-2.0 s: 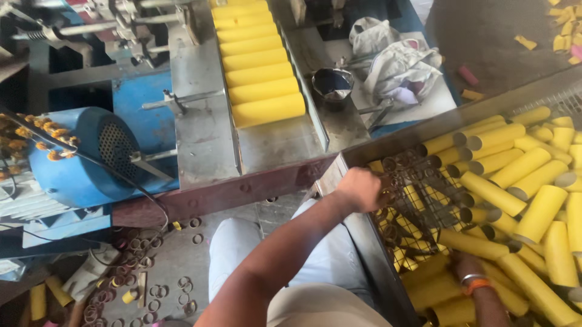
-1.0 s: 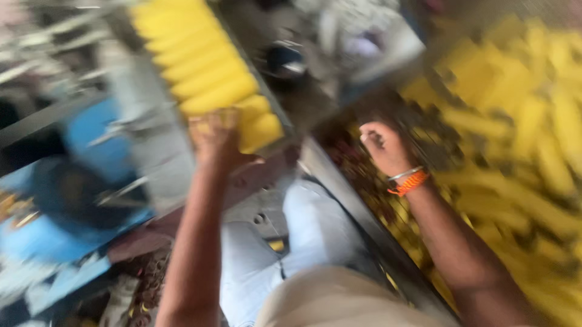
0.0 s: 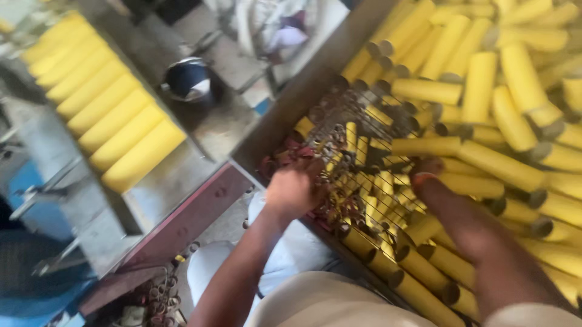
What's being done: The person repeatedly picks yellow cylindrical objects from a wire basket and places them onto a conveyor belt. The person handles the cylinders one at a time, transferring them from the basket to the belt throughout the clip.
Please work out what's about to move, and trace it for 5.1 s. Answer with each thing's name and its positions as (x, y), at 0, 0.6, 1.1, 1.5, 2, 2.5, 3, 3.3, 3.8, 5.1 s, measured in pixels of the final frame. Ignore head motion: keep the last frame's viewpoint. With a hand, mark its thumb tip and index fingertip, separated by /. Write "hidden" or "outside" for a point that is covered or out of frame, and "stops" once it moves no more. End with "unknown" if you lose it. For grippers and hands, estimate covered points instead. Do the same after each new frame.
pair of yellow tubes: hidden (331, 115) (171, 167) (171, 161) (90, 113) stops
pair of yellow tubes: hidden hidden hidden hidden (366, 187) (368, 203) (372, 208) (311, 104) (172, 189) (129, 149)
left hand: (328, 186)/(320, 164) (259, 214)/(241, 196) (215, 191)/(151, 142) (201, 187)/(151, 145) (316, 178)/(313, 149) (320, 174)/(309, 153) (315, 201)/(313, 179) (265, 232)/(254, 215) (204, 209)/(147, 181) (308, 169)/(299, 156)
right hand: (404, 156)/(414, 150) (391, 95)/(383, 88) (214, 133)/(197, 126) (333, 124)/(328, 120) (374, 170)/(378, 155) (345, 184)/(337, 173) (377, 186)/(363, 186) (371, 89)/(368, 67) (214, 140)/(209, 120) (381, 146)/(399, 136)

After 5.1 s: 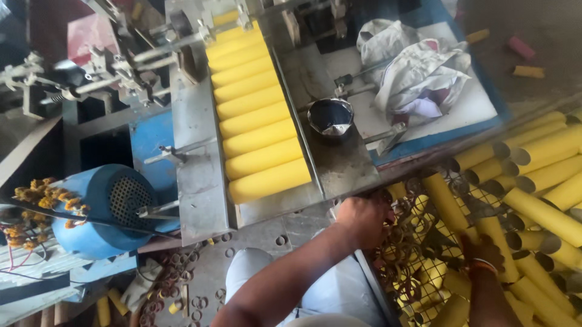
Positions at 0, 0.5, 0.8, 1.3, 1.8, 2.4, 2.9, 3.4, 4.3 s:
yellow tube: (446, 203) (438, 197) (456, 205) (281, 220) (217, 219) (198, 196) stops
yellow tube: hidden hidden (508, 287) (432, 272) (330, 257) (279, 198) (237, 129) stops
pair of yellow tubes: hidden hidden hidden hidden hidden hidden hidden (427, 284) (513, 215)
left hand: (388, 232)/(382, 215) (399, 233)/(385, 219) (396, 232)/(405, 191) (314, 205)/(321, 179) (308, 218)/(291, 181) (281, 201)/(287, 174) (354, 243)/(356, 216) (377, 254)/(371, 240) (359, 276)/(362, 254)
right hand: (455, 232)/(479, 229) (435, 226)/(454, 205) (483, 237)/(499, 200) (507, 248)/(510, 203) (398, 234)/(399, 211) (391, 199)/(395, 185) (428, 291)/(447, 277) (411, 280)/(422, 242) outside

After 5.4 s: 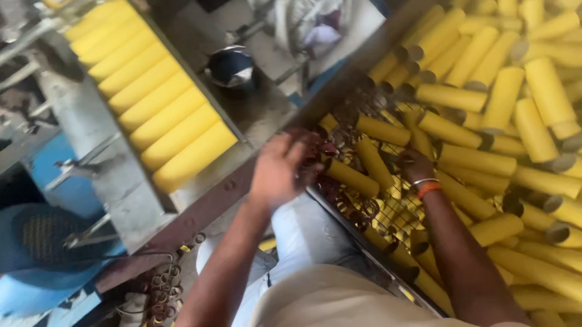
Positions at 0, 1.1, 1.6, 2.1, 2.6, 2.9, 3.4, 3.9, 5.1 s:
pair of yellow tubes: (364, 171) (383, 166) (283, 149) (186, 163) (165, 138) stops
pair of yellow tubes: hidden hidden hidden hidden (384, 130) (379, 133) (378, 139) (392, 116) (141, 221)
left hand: (316, 167)/(309, 137) (338, 187)/(334, 177) (282, 235)/(273, 230) (229, 177)/(192, 148) (282, 164)/(266, 146) (341, 175)/(332, 159) (337, 176)/(325, 160) (341, 189)/(337, 179) (229, 192)/(207, 149)
right hand: (397, 160)/(399, 154) (409, 132)/(402, 123) (343, 102)/(343, 84) (213, 130)/(206, 117) (399, 142)/(404, 136) (390, 139)/(401, 124) (399, 125)/(397, 111) (456, 102)/(447, 90) (266, 131)/(258, 125)

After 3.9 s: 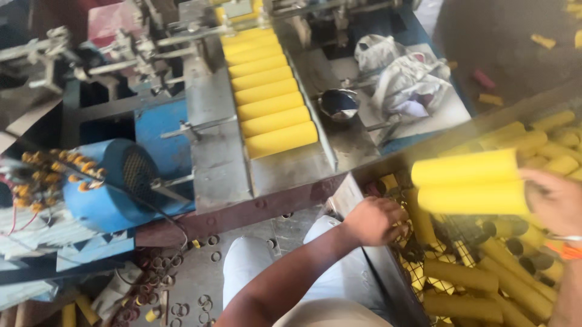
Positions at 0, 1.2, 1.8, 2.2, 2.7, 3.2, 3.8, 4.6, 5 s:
pair of yellow tubes: (470, 183) (270, 172) (234, 141) stops
yellow tube: hidden hidden (409, 217) (413, 216) (388, 181) (274, 182) (247, 119) stops
yellow tube: hidden hidden hidden hidden hidden hidden (416, 217) (321, 194) (265, 175)
left hand: (404, 228)/(402, 218) (300, 192)/(302, 150) (395, 224)/(391, 200) (392, 226)/(386, 213) (412, 215)/(406, 161) (308, 177)/(319, 154) (386, 232)/(384, 215) (368, 195)/(386, 175) (317, 183)/(316, 150)
right hand: (529, 196)/(521, 183) (355, 155)/(352, 148) (408, 265)/(416, 244) (419, 257)/(421, 249) (465, 183)/(483, 154) (398, 191)/(408, 169) (414, 242)/(442, 239) (394, 203)/(402, 172) (380, 163)/(385, 150)

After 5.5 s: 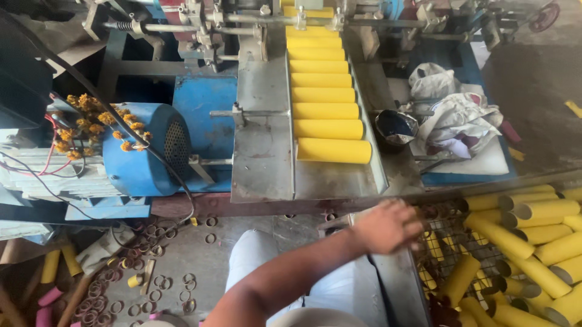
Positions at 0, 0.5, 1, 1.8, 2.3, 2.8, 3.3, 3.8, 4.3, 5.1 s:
yellow tube: (459, 280) (462, 283) (462, 272) (465, 250) (329, 165) (324, 112) stops
pair of yellow tubes: hidden hidden hidden hidden hidden (430, 255) (412, 266) (414, 291) (447, 180) (342, 116)
left hand: (415, 246)/(418, 223) (413, 255)/(412, 243) (411, 257)/(412, 242) (415, 261)/(426, 232) (336, 170)/(353, 149) (419, 237)/(430, 222) (425, 259)/(427, 240) (422, 262)/(426, 246) (407, 215)/(409, 150) (387, 184)/(400, 157)
right hand: (428, 280)/(438, 280) (426, 273)/(439, 270) (428, 256)/(446, 253) (493, 253)/(489, 243) (412, 198)/(412, 183) (426, 275)/(436, 270) (419, 247)/(420, 235) (440, 285)/(437, 280) (489, 192)/(498, 180) (456, 279)/(455, 274)

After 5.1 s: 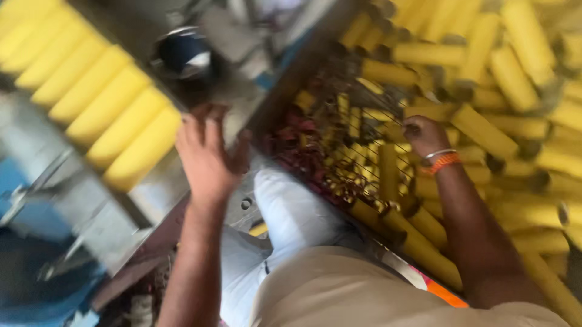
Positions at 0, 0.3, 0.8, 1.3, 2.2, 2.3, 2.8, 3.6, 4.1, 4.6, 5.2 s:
pair of yellow tubes: hidden (425, 153) (412, 151) (371, 100) (172, 140) (160, 148) (123, 130) stops
pair of yellow tubes: hidden (442, 188) (442, 188) hidden hidden hidden (448, 195) (381, 121) (172, 163) (148, 157) (148, 157)
left hand: (245, 136)/(226, 106) (336, 178)/(335, 155) (328, 168)/(329, 154) (332, 172)/(312, 131) (204, 156)/(168, 126) (212, 144)/(187, 121) (323, 175)/(316, 157) (318, 191)/(304, 158) (216, 175)/(181, 138) (225, 156)/(201, 136) (347, 187)/(346, 172)
right hand: (402, 130)/(400, 124) (374, 162)/(370, 142) (429, 145)/(438, 134) (421, 91)/(433, 65) (367, 137)/(367, 129) (394, 163)/(393, 157) (430, 168)/(439, 157) (428, 116)/(430, 105) (189, 130)/(177, 121) (376, 171)/(373, 165) (437, 130)/(464, 114)

